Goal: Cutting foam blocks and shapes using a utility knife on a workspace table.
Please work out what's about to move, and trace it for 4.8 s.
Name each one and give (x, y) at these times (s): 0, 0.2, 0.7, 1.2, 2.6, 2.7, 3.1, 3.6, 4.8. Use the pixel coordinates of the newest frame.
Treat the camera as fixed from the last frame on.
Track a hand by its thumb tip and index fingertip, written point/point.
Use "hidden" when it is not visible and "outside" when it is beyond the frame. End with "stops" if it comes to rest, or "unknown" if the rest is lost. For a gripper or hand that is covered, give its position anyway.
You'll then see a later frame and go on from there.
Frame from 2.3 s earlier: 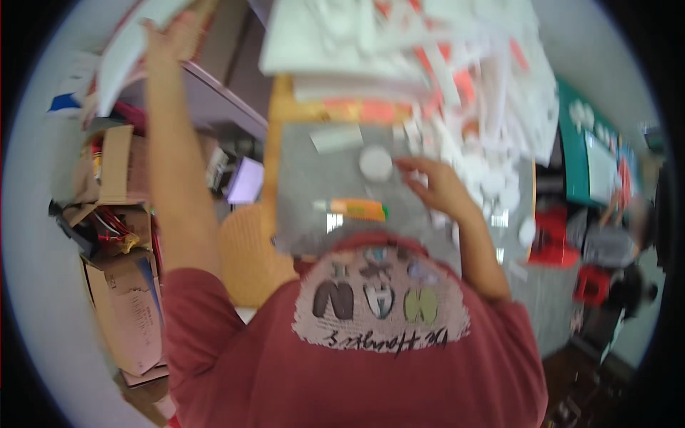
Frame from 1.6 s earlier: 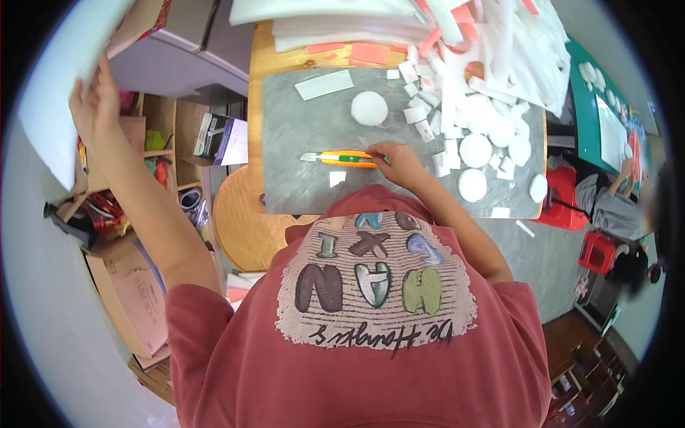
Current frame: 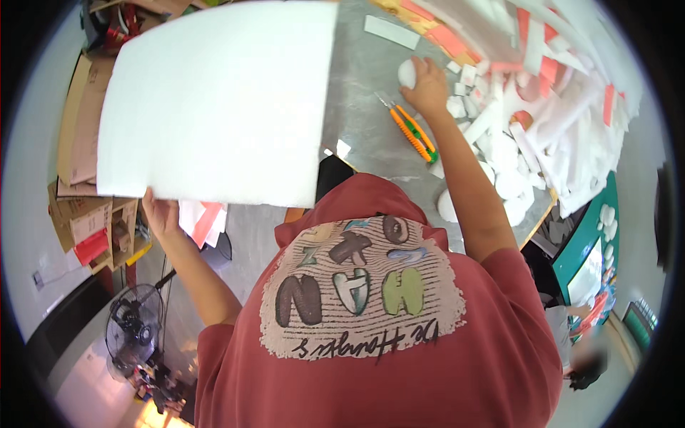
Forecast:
large white foam sheet: (219, 107) (210, 105) (248, 95) (235, 104) (294, 66) (295, 63) (326, 66) (337, 69) (343, 71)
orange utility knife: (411, 132) (411, 132) (429, 95) hidden (445, 109) (445, 109) (445, 109) (447, 90) (490, 216)
white foam disc: (410, 74) (422, 78) (445, 71) (445, 71) (450, 67) (451, 67) (460, 64) (460, 64) (415, 51)
flat grey rectangular block: (392, 32) (392, 32) (392, 32) (390, 30) (423, 20) stops
left hand: (148, 187)/(152, 172) (152, 193)/(154, 178) (186, 174)/(188, 160) (188, 196)/(190, 179) (224, 115)/(228, 103) (226, 112)/(231, 101) (260, 124)/(268, 122) (269, 126)/(266, 132) (410, 73)/(431, 37)
right hand: (404, 86)/(414, 57) (412, 94)/(424, 69) (422, 100)/(429, 82) (389, 46)/(397, 28) (426, 98)/(457, 62) (431, 96)/(456, 61) (449, 78)/(462, 61) (436, 103)/(460, 98) (478, 219)/(504, 238)

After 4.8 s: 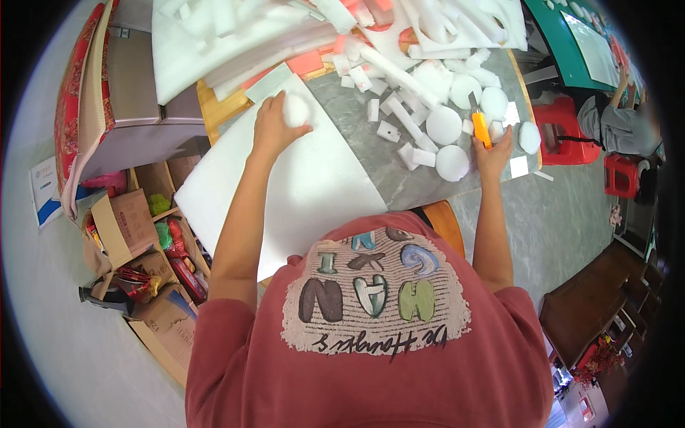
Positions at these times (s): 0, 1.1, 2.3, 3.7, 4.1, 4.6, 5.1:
large white foam sheet: (280, 184) (291, 175) (292, 173) (302, 164) stops
orange utility knife: (481, 127) (481, 143) (481, 143) (481, 143) (481, 141) (484, 136) (455, 145)
white foam disc: (293, 110) (337, 96) (341, 89) (328, 93) (328, 96) (336, 91) (335, 93)
left hand: (311, 127)/(286, 89) (218, 211)/(205, 211) (326, 233)/(315, 199) (340, 222)/(341, 186) (331, 116)/(325, 96) (341, 110)/(331, 73) (341, 116)/(329, 77)
right hand: (478, 138)/(509, 125) (379, 175)/(397, 150) (344, 110)/(351, 83) (397, 190)/(404, 173) (484, 159)/(490, 149) (476, 158)/(493, 145) (444, 163)/(454, 148)

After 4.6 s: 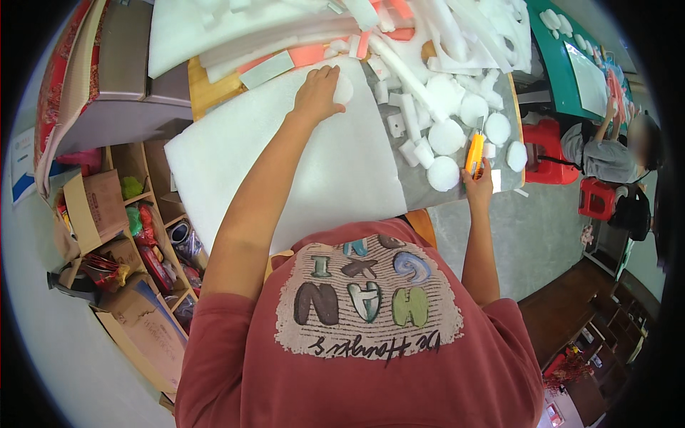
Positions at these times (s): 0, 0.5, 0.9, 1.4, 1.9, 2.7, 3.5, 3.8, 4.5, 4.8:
orange utility knife: (475, 152) (451, 158) (393, 165) (397, 169) (395, 165) (396, 164) (427, 190) (424, 199) (417, 196) (408, 188)
white foam disc: (338, 88) (337, 89) (331, 87) (333, 95) (348, 137) (347, 137) (334, 144) (357, 171) (348, 146) (336, 115)
left hand: (341, 108)/(337, 69) (340, 114)/(335, 73) (337, 107)/(327, 69) (339, 116)/(328, 76) (354, 161)/(343, 115) (345, 161)/(342, 114) (308, 147)/(344, 140) (355, 189)/(352, 155) (352, 172)/(334, 129) (344, 138)/(319, 99)
right hand: (465, 173)/(482, 162) (437, 174)/(449, 160) (384, 183)/(386, 174) (388, 185)/(387, 175) (388, 180)/(386, 171) (389, 178)/(388, 171) (421, 199)/(415, 186) (416, 207)/(414, 194) (407, 207)/(409, 194) (400, 201)/(401, 186)

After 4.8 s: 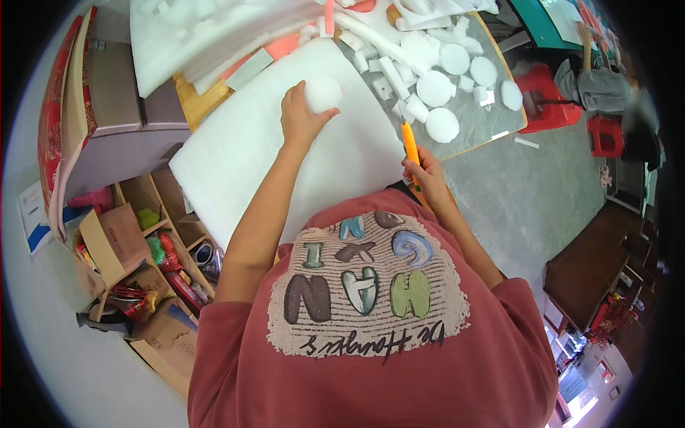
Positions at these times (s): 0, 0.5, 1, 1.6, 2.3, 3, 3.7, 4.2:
orange utility knife: (410, 146) (406, 143) (405, 138) (388, 139) (387, 124) (383, 128) (386, 125) (386, 122)
white foam disc: (322, 94) (311, 73) (307, 70) (306, 69) (308, 61) (320, 55) stops
left hand: (336, 114)/(303, 83) (323, 90)/(289, 66) (322, 91)/(287, 61) (284, 139)/(259, 118) (323, 88)/(291, 63) (332, 76)/(302, 44) (313, 103)/(291, 80) (314, 102)/(292, 79)
right hand: (405, 161)/(404, 147) (401, 157)/(399, 145) (401, 153)/(398, 144) (386, 156)/(383, 143) (383, 138)/(381, 131) (381, 141)/(378, 134) (383, 138)/(380, 135) (383, 135)/(380, 134)

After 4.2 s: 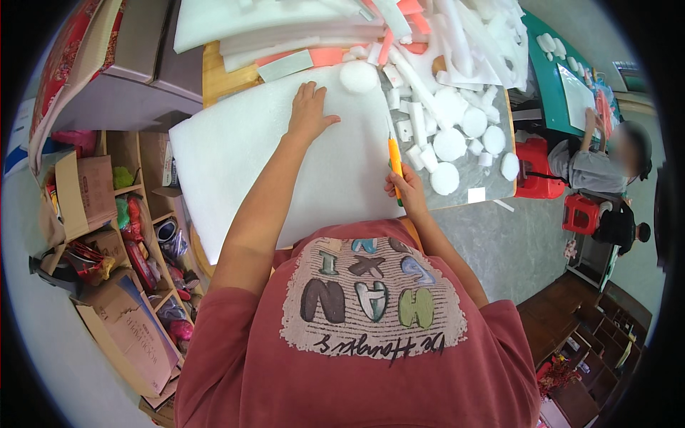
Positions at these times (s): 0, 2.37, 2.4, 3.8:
left hand: (337, 120)/(324, 90) (319, 127)/(320, 90) (317, 127)/(317, 90) (313, 128)/(314, 92)
right hand: (392, 172)/(388, 170) (390, 171)/(387, 167) (390, 171)/(388, 167) (425, 106)/(433, 93)

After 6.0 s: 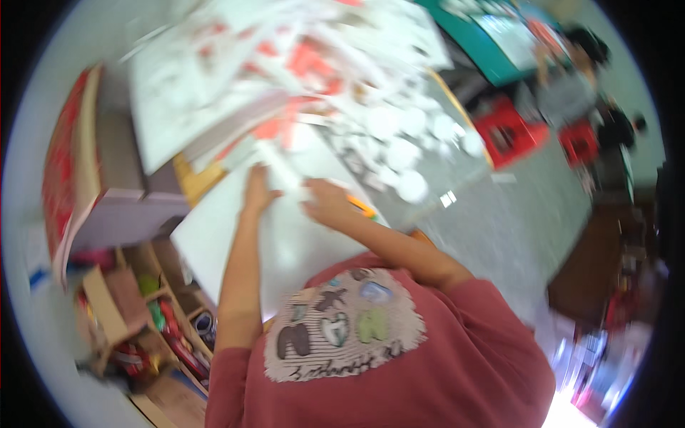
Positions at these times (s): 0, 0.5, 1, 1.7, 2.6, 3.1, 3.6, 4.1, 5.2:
orange utility knife: (359, 205) (359, 205) (359, 205) (359, 205) (336, 196) (350, 198) (350, 195) (350, 190) (340, 184)
long white foam strip: (283, 173) (358, 146) (301, 181) (297, 173) (320, 180) (323, 178) (319, 178) (314, 178) hidden
left hand: (283, 194)/(270, 164) (299, 192)/(286, 162) (298, 192)/(282, 164) (298, 190)/(286, 153) (315, 173)/(301, 156) (312, 162)/(304, 152) (308, 148)/(308, 142) (319, 180)/(296, 154) unknown
right hand: (310, 201)/(311, 182) (379, 177)/(381, 162) (322, 203)/(317, 186) (316, 197)/(313, 179) (341, 186)/(334, 171) (364, 186)/(358, 167) (367, 188)/(358, 170) (367, 194)/(364, 176) (346, 200)/(348, 184)

